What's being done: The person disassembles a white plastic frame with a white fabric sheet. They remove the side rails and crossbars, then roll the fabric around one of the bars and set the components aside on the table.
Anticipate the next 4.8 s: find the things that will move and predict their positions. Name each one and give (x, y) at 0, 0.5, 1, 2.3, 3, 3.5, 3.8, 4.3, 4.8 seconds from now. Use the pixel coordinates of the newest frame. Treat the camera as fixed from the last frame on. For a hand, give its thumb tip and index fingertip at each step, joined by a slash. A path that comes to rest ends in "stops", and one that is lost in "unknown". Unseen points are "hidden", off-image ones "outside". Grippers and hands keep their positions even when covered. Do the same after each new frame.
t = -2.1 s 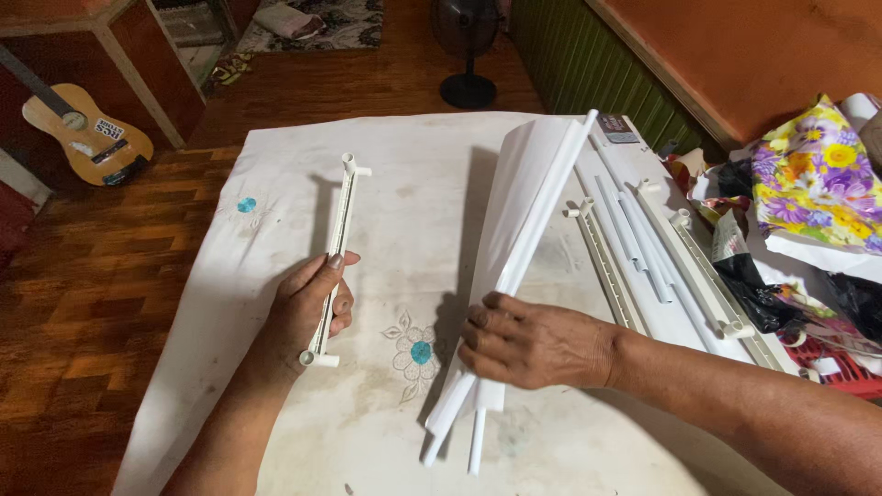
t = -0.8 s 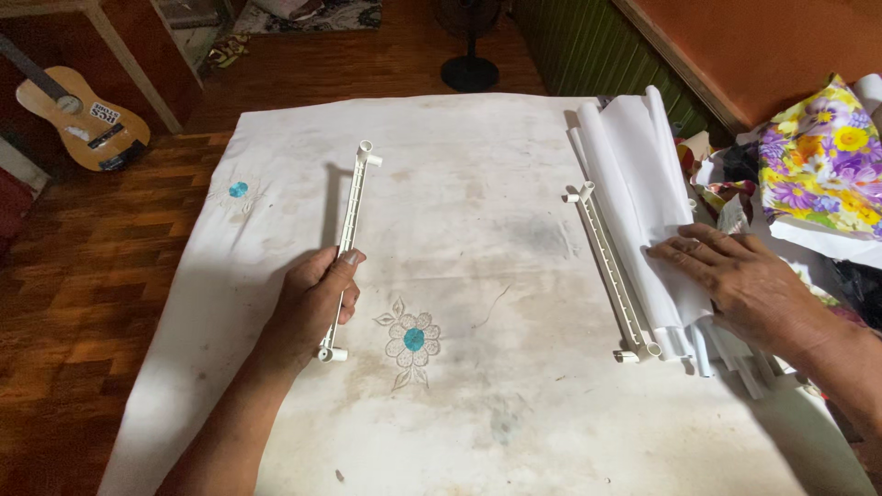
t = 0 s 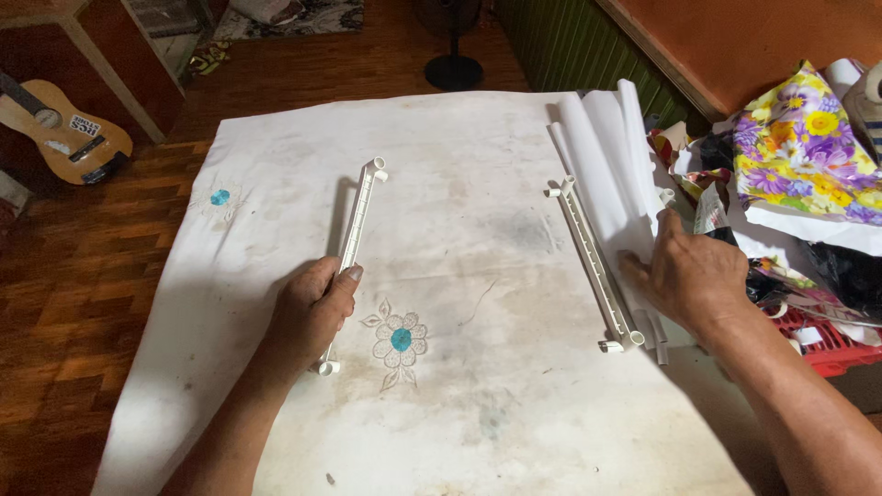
white plastic side rail: (347, 262) (340, 260) (335, 267) (351, 270) (354, 270) (354, 272) (353, 272) (353, 270) (359, 281)
white fabric sheet: (615, 193) (621, 184) (619, 180) (524, 202) stops
left hand: (357, 271)/(346, 302) (351, 266)/(343, 298) (349, 270)/(329, 264) (360, 282)/(338, 271) (363, 285)/(340, 274) (362, 283)/(341, 274) (362, 284)/(342, 272) (361, 282)/(342, 272) (360, 278)/(346, 294)
right hand: (619, 260)/(671, 233) (620, 257)/(668, 246) (634, 253)/(661, 258) (562, 220)/(572, 227) (596, 218)/(632, 216) (590, 230)/(627, 225) (596, 232)/(622, 225) (599, 236)/(624, 226) (612, 229)/(638, 223)

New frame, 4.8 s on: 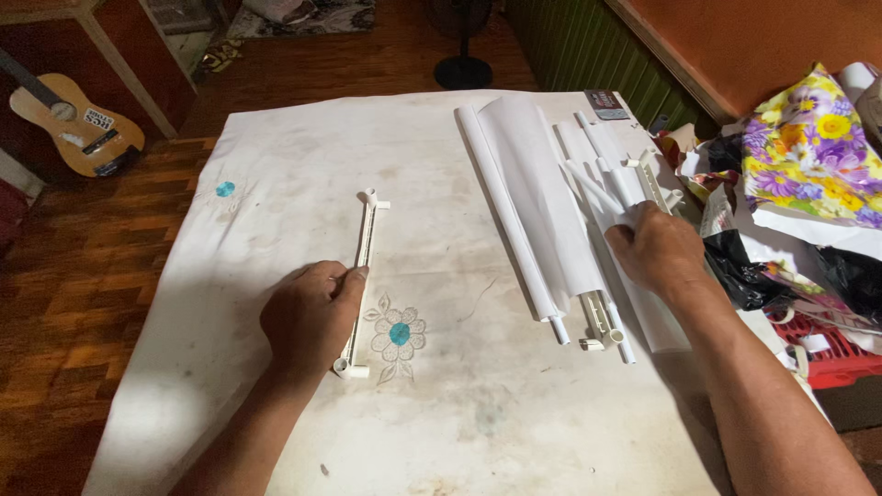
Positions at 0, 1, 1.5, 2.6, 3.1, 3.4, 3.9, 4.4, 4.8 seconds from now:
white fabric sheet: (528, 201) (528, 201) (528, 201) (525, 202) (524, 204) (522, 202) (518, 214) (511, 215) (517, 221)
long white rod: (513, 226) (513, 226) (513, 226) hidden hidden (495, 224) (483, 239) (472, 247) (473, 264)
bunch of short white tubes: (606, 201) (526, 179) (624, 194) (628, 224) stops
left hand: (360, 273)/(346, 289) (368, 285)/(350, 276) (366, 285)/(350, 284) (352, 272)/(346, 280) (313, 250)/(313, 244) (496, 325)/(491, 341) (487, 267)/(493, 289) (477, 267)/(482, 286) (480, 273)/(480, 281)
right hand: (614, 231)/(640, 226) (529, 206)/(542, 212) (625, 218)/(651, 221) (530, 277)/(555, 263) (521, 285)/(531, 287) (514, 261)/(504, 282) (495, 296)/(497, 314) (482, 343)/(505, 364) (462, 397)/(504, 418)

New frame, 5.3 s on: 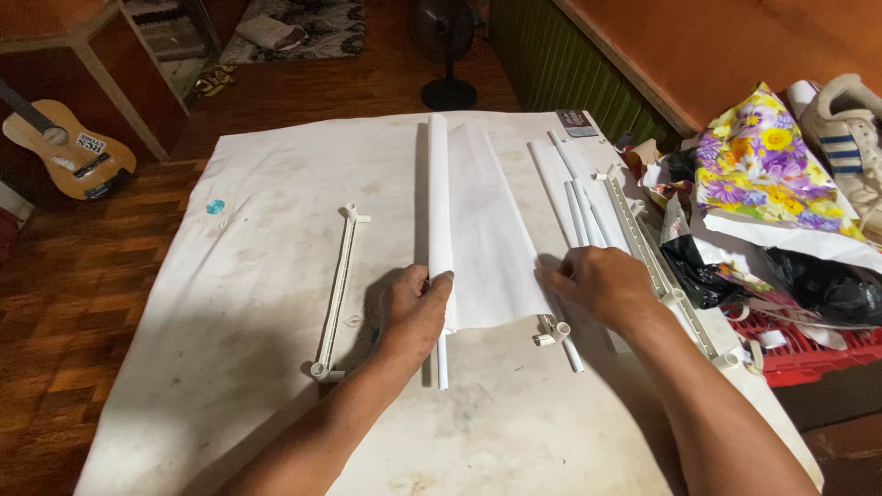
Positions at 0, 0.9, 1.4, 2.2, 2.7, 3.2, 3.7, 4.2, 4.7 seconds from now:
white fabric sheet: (475, 227) (478, 232) (480, 228) (450, 219) (447, 208) (440, 217) (449, 219) stops
long white rod: (540, 262) (534, 246) (535, 235) (467, 252) (488, 233) (442, 258) (452, 264) (464, 279) (453, 273)
left hand: (449, 275)/(442, 294) (450, 279)/(447, 288) (449, 277)/(446, 288) (443, 270)/(444, 286) (434, 266)/(439, 283) (444, 267)/(441, 273) (454, 276)/(453, 282) (470, 280)/(447, 279) (453, 268)/(445, 282)
right hand: (539, 267)/(567, 281) (536, 272)/(560, 275) (542, 268)/(565, 264) (477, 283)/(485, 263) (495, 266)/(501, 247) (461, 300)/(459, 283) (472, 304)/(468, 269) (471, 323)/(479, 258) (460, 341)/(476, 318)

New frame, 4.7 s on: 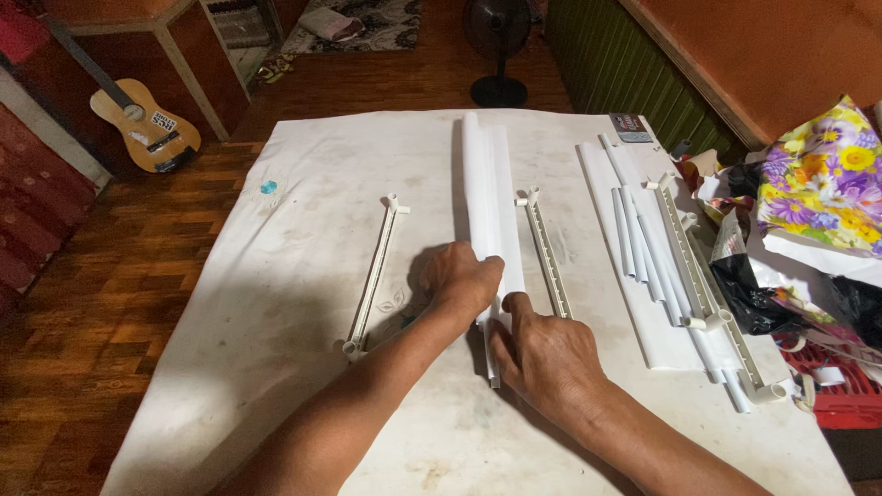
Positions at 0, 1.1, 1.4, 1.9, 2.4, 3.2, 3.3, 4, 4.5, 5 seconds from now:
white fabric sheet: (492, 214) (463, 197) (405, 176) (335, 155) (353, 161) (292, 172) (275, 170) (265, 168) (519, 232) (600, 237)
long white rod: (485, 262) (476, 260) (445, 256) (445, 251) (455, 258) (520, 253) (539, 246) (617, 166) (577, 215) (619, 248)
long white rod: (493, 269) (483, 264) (450, 256) (448, 250) (458, 257) (527, 257) (547, 252) (631, 169) (592, 215) (628, 245)
left hand: (493, 264)/(483, 278) (490, 248)/(475, 252) (447, 223)/(442, 227) (387, 190)/(391, 201) (395, 194)/(387, 203) (348, 187)/(347, 186) (337, 185)/(336, 183) (327, 195)/(331, 195) (537, 256)/(536, 256) (607, 275)/(582, 285)
right hand: (495, 337)/(513, 316) (491, 321)/(495, 329) (477, 330)/(483, 319) (518, 311)/(529, 292) (518, 315)/(533, 315) (587, 286)/(578, 265) (589, 270)/(595, 263) (657, 251)/(679, 253) (612, 271)/(631, 272) (625, 266)/(645, 270)

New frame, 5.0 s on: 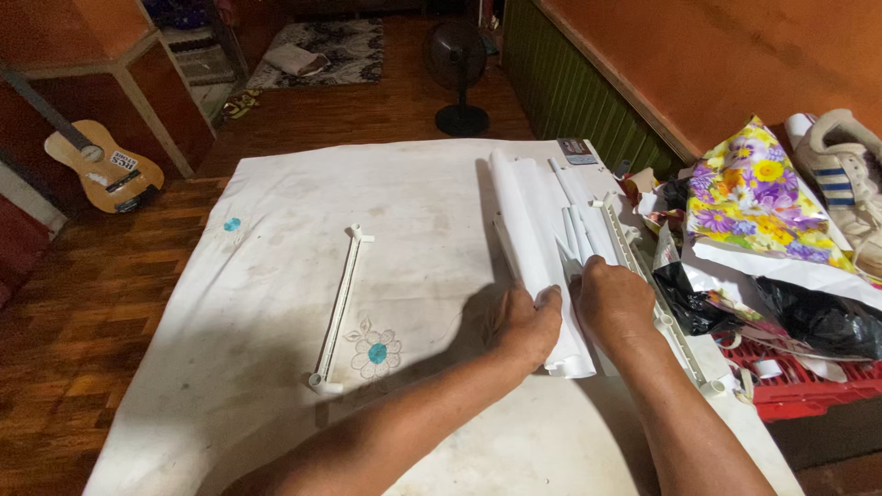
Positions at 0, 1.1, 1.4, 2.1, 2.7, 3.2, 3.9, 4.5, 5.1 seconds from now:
white plastic side rail: (504, 248) (506, 282) (503, 284) (489, 283) stops
white plastic side rail: (623, 248) (623, 248) (623, 248) (623, 248) (626, 246) (622, 247) (559, 253) (567, 260) (567, 260)
white plastic side rail: (671, 328) (671, 328) (671, 328) (671, 328) (671, 328) (671, 328) (671, 328) (639, 255) (636, 250)
left hand: (556, 288)/(536, 299) (552, 302)/(534, 333) (546, 315)/(523, 331) (501, 314)/(499, 301) (505, 318)/(501, 308) stops
right hand: (576, 279)/(595, 281) (574, 280)/(592, 274) (588, 270)/(602, 264) (557, 267)/(572, 274) (626, 271)/(653, 269) (627, 277)/(643, 273) (562, 274)/(568, 277) (615, 277)/(637, 277) (618, 270)/(629, 274)

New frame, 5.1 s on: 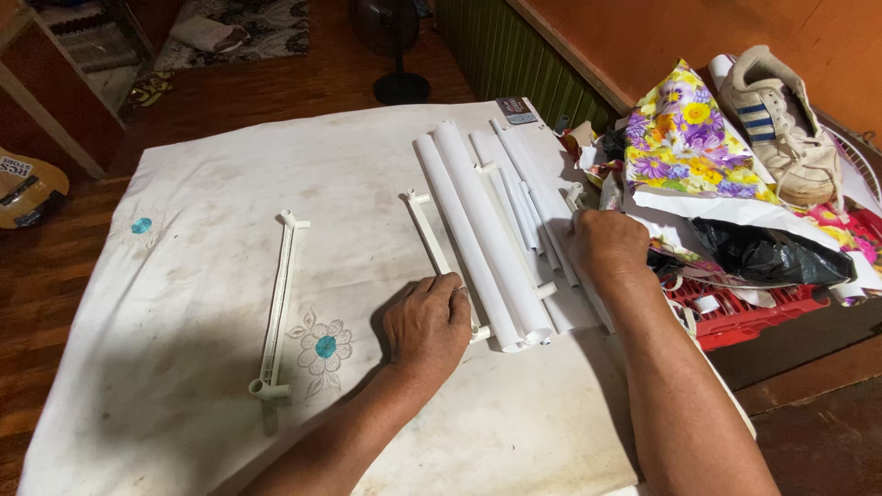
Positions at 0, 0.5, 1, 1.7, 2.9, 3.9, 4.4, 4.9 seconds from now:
white fabric sheet with rods: (547, 223) (547, 223) (547, 223) (554, 222) (553, 219) (549, 206) (566, 195) (587, 155)
right hand: (566, 231)/(578, 234) (605, 230)/(616, 228) (596, 240)/(601, 236) (585, 260)/(606, 249) (575, 235)/(595, 239) (565, 234)/(590, 229) (584, 229)/(605, 209) (597, 198)/(622, 195)

